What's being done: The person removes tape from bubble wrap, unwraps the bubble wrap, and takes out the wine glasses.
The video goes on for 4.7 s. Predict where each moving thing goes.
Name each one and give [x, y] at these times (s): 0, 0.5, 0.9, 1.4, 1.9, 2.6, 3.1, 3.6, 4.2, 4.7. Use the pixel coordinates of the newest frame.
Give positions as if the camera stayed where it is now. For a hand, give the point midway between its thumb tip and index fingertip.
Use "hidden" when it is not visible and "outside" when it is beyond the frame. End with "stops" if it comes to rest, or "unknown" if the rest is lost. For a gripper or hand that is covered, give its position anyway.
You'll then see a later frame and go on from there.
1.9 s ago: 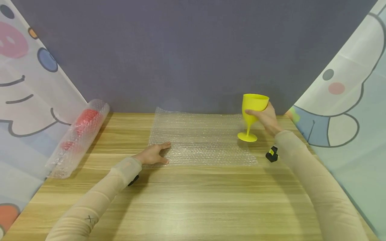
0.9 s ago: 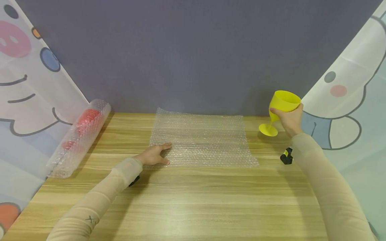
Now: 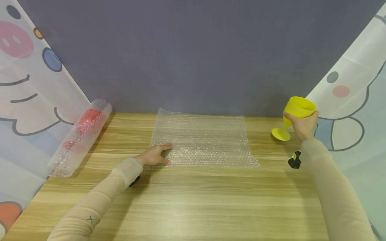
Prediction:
yellow plastic wine glass: [296, 114] [299, 119] stops
right hand: [303, 108] [306, 112] [308, 114] [307, 114] [307, 114] [307, 115] [305, 125] unknown

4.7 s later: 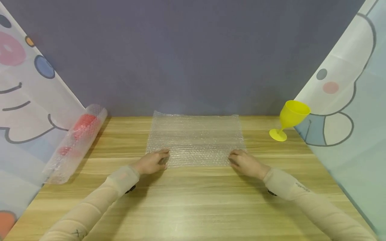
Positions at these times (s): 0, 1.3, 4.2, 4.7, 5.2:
red plastic wine glass: [82, 129] [82, 129] hidden [103, 127] [138, 129]
clear bubble wrap sheet: [75, 144] [75, 144] hidden [107, 140] [137, 147]
left hand: [166, 162] [153, 152] unknown
right hand: [231, 164] [226, 161] [225, 158] stops

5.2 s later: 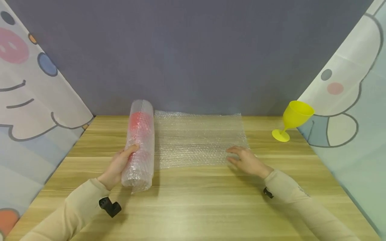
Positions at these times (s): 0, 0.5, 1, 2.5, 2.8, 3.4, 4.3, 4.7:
red plastic wine glass: [141, 127] [169, 136] [193, 139] [206, 144] stops
clear bubble wrap sheet: [139, 145] [168, 155] [192, 159] [209, 164] stops
left hand: [134, 147] [164, 157] [189, 161] [205, 165] [199, 160] [207, 147] [212, 150] [213, 151]
right hand: [227, 157] [225, 161] [216, 159] [218, 161] [218, 161] [218, 161] [212, 149] [212, 152]

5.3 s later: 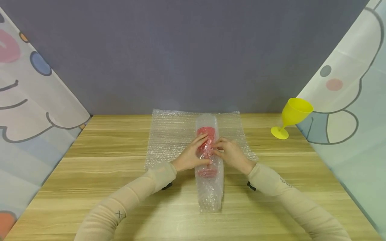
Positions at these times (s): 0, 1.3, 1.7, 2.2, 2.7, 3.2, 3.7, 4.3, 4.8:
right hand: [212, 152] [214, 150] [215, 149] [216, 149] [217, 148] [215, 147] [217, 147] [223, 151] [234, 152]

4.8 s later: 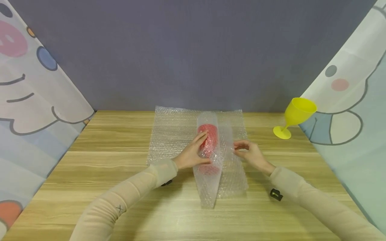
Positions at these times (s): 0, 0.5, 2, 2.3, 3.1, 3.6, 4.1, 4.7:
red plastic wine glass: [208, 140] [208, 140] [208, 140] [208, 140] [208, 140] [205, 141] [204, 141] [199, 142]
right hand: [235, 150] [244, 151] [227, 152] [231, 153] [232, 159] stops

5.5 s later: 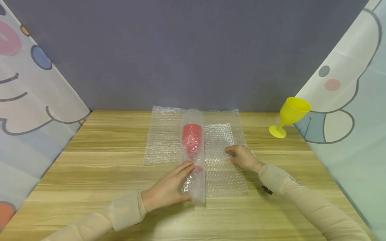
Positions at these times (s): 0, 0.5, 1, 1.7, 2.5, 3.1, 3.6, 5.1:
clear bubble wrap sheet: [206, 157] [204, 157] [201, 157] [197, 157] [193, 158] [189, 158] stops
left hand: [193, 185] [183, 182] [172, 179] [156, 180] [144, 181] [132, 184] [122, 186] [158, 169]

